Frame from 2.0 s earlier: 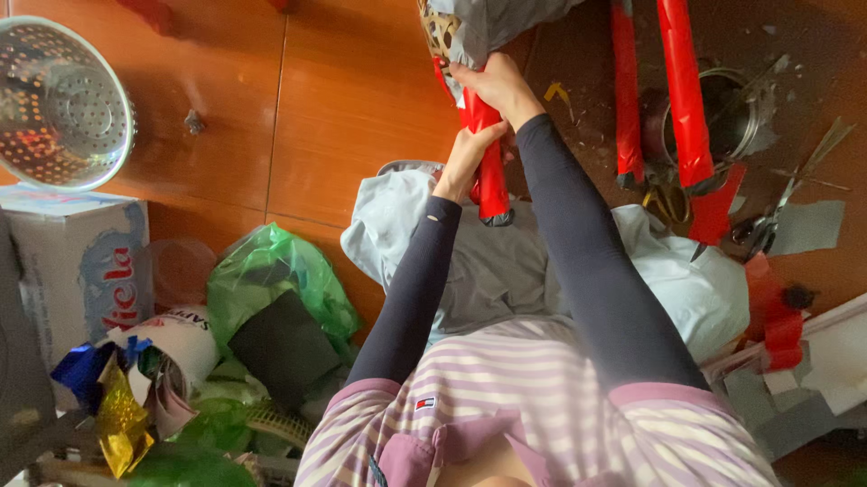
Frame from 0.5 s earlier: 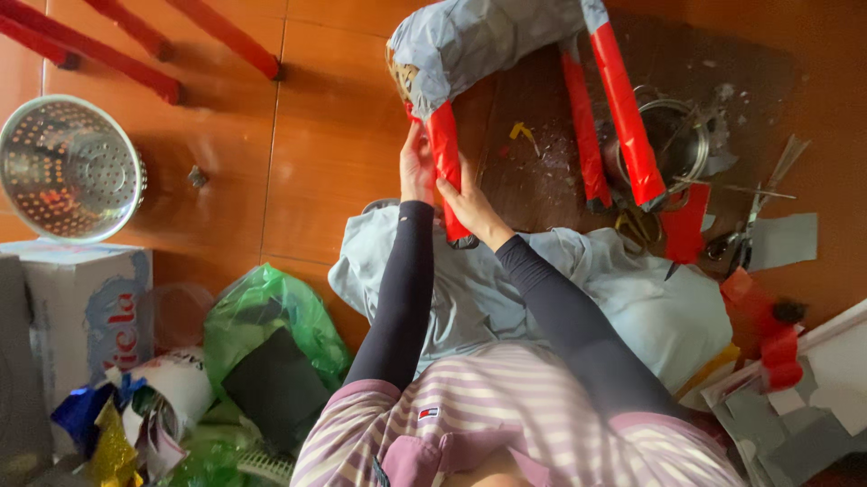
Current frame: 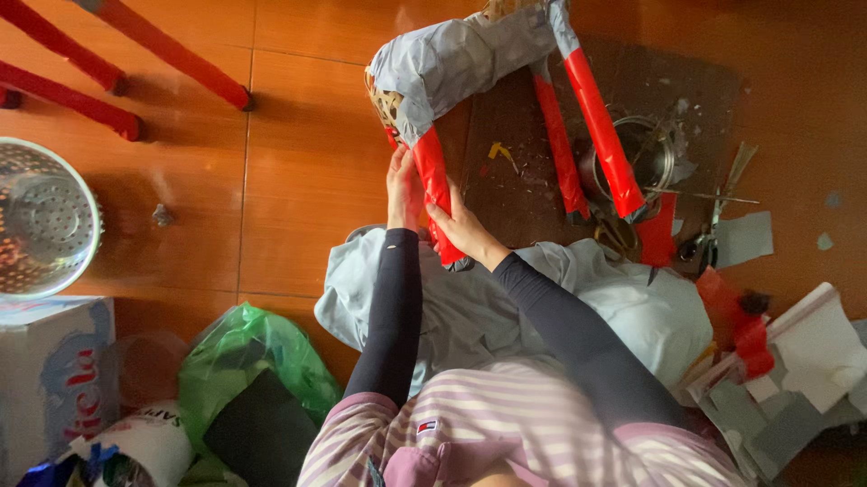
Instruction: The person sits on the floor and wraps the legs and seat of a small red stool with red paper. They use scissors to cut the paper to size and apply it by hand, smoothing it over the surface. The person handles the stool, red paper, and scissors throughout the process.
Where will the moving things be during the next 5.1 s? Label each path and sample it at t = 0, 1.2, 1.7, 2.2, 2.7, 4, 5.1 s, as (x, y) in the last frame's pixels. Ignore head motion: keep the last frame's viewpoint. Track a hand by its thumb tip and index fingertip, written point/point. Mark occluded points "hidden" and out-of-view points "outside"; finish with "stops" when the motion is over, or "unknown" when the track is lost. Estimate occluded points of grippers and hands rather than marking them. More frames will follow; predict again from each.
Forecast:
small stool frame with red paper-wrapped legs: (488, 101) (465, 107) (477, 105) (336, 160) (346, 172) (430, 172) (430, 172)
red paper strip with white back: (738, 325) (738, 325) (738, 325) (738, 325) (738, 325) (738, 325) (708, 308)
left hand: (408, 152)/(408, 141) (412, 142)/(419, 134) (416, 223)/(416, 208) (325, 282)/(299, 262) (351, 288)/(325, 261) (524, 305)/(526, 293) (532, 298)/(537, 283)
right hand: (429, 206)/(444, 173) (427, 212)/(436, 178) (432, 185)/(432, 156) (407, 303)/(417, 214) (410, 274)/(403, 238) (698, 292)/(706, 284) (603, 329)/(619, 314)

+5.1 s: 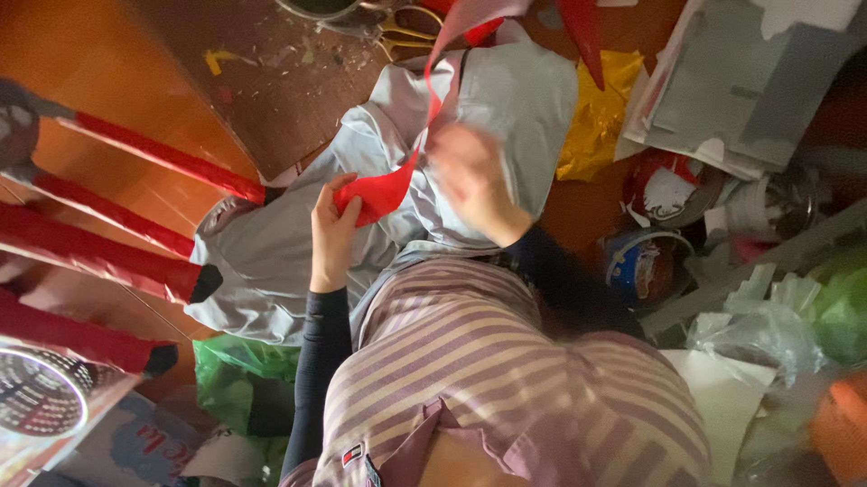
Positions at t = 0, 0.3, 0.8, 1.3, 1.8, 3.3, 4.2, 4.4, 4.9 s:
red paper strip with white back: (413, 156) (333, 165) (72, 389) (97, 440) (130, 385) (92, 417) outside outside (33, 196)
left hand: (358, 197)/(355, 173) (312, 227)/(300, 203) (217, 369)/(205, 348) (157, 462)/(131, 448) (276, 254)/(264, 256) (262, 282)/(257, 283) (187, 237)/(163, 223) (271, 274)/(272, 270) (272, 206)/(278, 188)
right hand: (440, 173)/(435, 152) (544, 132)/(567, 96) (323, 138)/(302, 120) (261, 262)/(257, 259) (272, 231)/(254, 236) (250, 256)/(274, 246) (240, 186)/(237, 237) (222, 130)/(184, 163) (153, 40)/outside

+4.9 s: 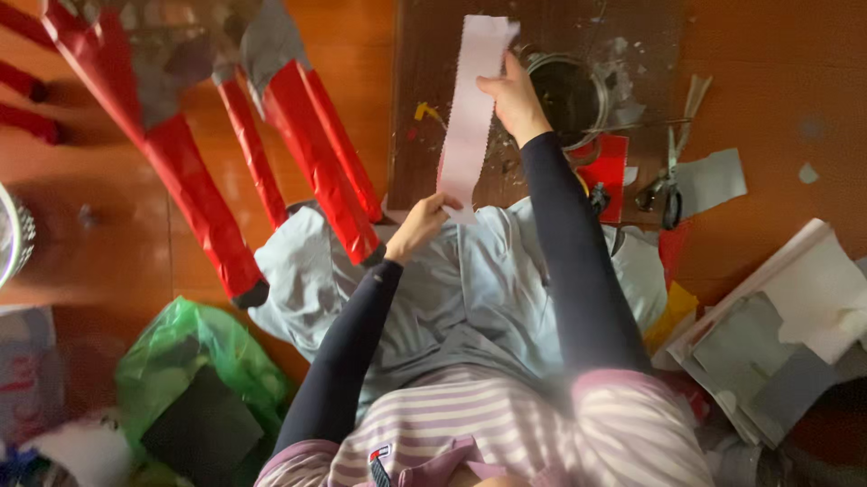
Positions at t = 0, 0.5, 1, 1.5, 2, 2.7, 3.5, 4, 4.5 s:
red paper strip with white back: (471, 115) (442, 107) (443, 97) (445, 112) (446, 99) (463, 122) (458, 158) (458, 167) (439, 168)
red paper strip with white back: (477, 108) (445, 81) stops
thin wooden glue stick: (643, 126) (593, 122) (533, 104) (457, 71) (459, 131) (465, 116) (471, 99) (569, 79) (523, 98)
left hand: (440, 218)/(456, 210) (462, 197)/(456, 191) (433, 175)/(413, 152) (437, 170)/(427, 168) (441, 160)/(441, 157) (447, 152)/(456, 154) (444, 215)/(455, 216) (447, 219)/(455, 217) (423, 185)/(442, 174)
right hand: (478, 77)/(485, 42) (626, 133)/(628, 135) (535, 140)/(523, 142) (485, 111)/(476, 93) (492, 178)/(478, 151) (506, 238)/(500, 219) (490, 142)/(484, 127) (572, 128)/(577, 103) (433, 208)/(435, 195)

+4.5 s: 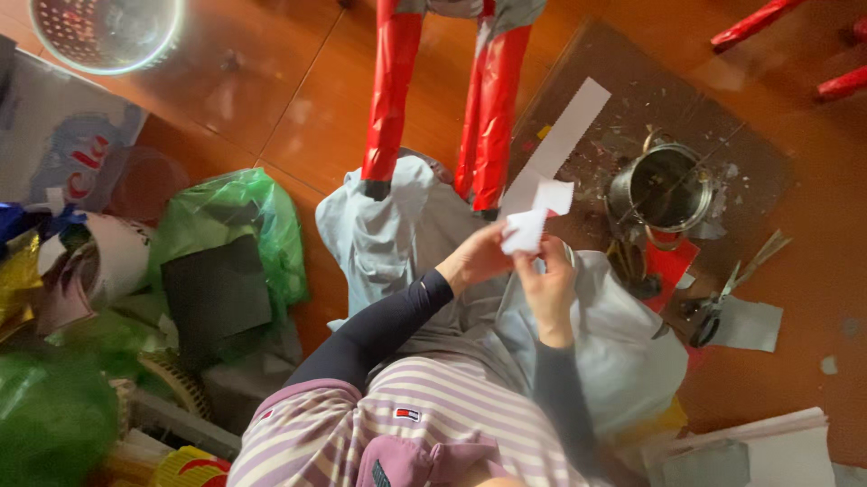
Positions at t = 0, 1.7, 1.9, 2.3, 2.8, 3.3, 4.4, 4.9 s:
small stool frame with red paper-wrapped legs: (447, 68) (415, 33) (414, 33) (411, 35) (403, 16) (399, 22) (399, 23) (409, 30)
red paper strip with white back: (535, 216) outside outside outside outside outside outside outside
left hand: (509, 224)/(530, 222) outside unknown
right hand: (515, 251)/(522, 239) outside outside outside outside outside outside outside

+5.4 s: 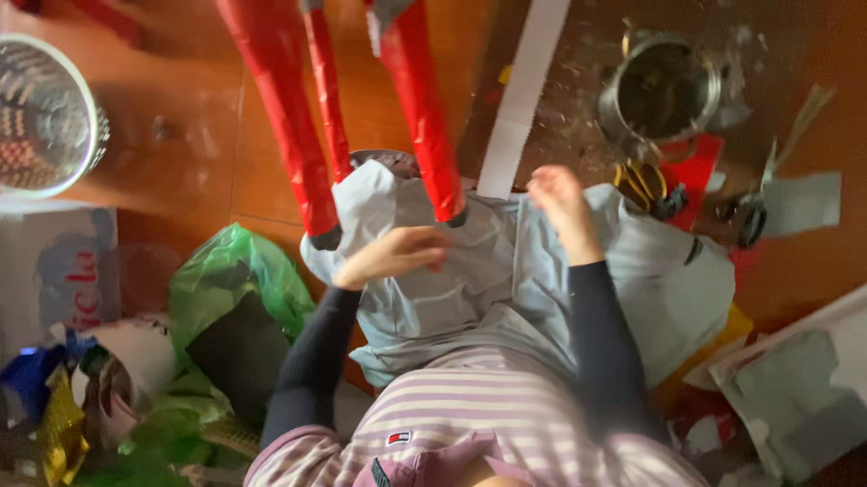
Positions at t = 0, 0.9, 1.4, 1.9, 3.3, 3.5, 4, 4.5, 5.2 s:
red paper strip with white back: (524, 88) (516, 99) (516, 105) (522, 102) (529, 120) (527, 121) (525, 125) (520, 142) (436, 96)
thin wooden glue stick: (634, 129) (639, 100) (618, 113) (544, 37) hidden (582, 116) (562, 54) (655, 119) hidden
left hand: (432, 247)/(441, 238) (499, 180)/(477, 161) (498, 185)/(494, 178) (508, 170)/(503, 174) (504, 156)/(515, 155) (505, 165)/(514, 170) (504, 198)/(520, 196) (501, 178)/(515, 179) (346, 108)/(375, 91)
right hand: (527, 175)/(531, 165) (625, 157)/(643, 133) (610, 165)/(597, 159) (570, 93)/(563, 66) (573, 261)/(568, 237) (588, 179)/(588, 152) (562, 108)/(564, 82) (643, 163)/(654, 150) (488, 110)/(475, 98)

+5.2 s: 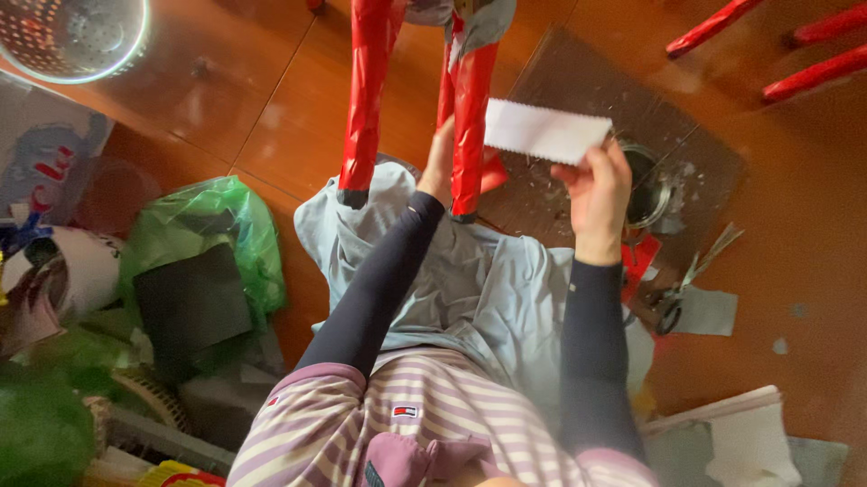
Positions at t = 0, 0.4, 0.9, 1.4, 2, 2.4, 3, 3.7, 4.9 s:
small stool frame with red paper-wrapped legs: (420, 68) (430, 86) (455, 111) (463, 109) (464, 104) (440, 114) (455, 120) (482, 97) (443, 90)
red paper strip with white back: (379, 16) (379, 16) (379, 16) (379, 16) (379, 16) (379, 16) (379, 16) (379, 16) (413, 40)
red paper strip with white back: (528, 131) (511, 83) (511, 100) (489, 103) (477, 100) (467, 96) (536, 96) (553, 92) (504, 86)
left hand: (455, 112)/(482, 109) (452, 78)/(477, 89) (479, 94)/(501, 115) (477, 115)/(496, 135) (459, 99)/(478, 83) (463, 105)/(478, 92) (530, 111)/(537, 74) (512, 159)/(508, 121) (471, 159)/(460, 116)
right hand: (593, 149)/(586, 137) (576, 80)/(573, 87) (546, 94)/(545, 106) (498, 82)/(501, 87) (480, 136)/(495, 105) (499, 107)/(492, 94) (526, 107)/(521, 104) (539, 96)/(547, 98) (537, 68)/(534, 67)

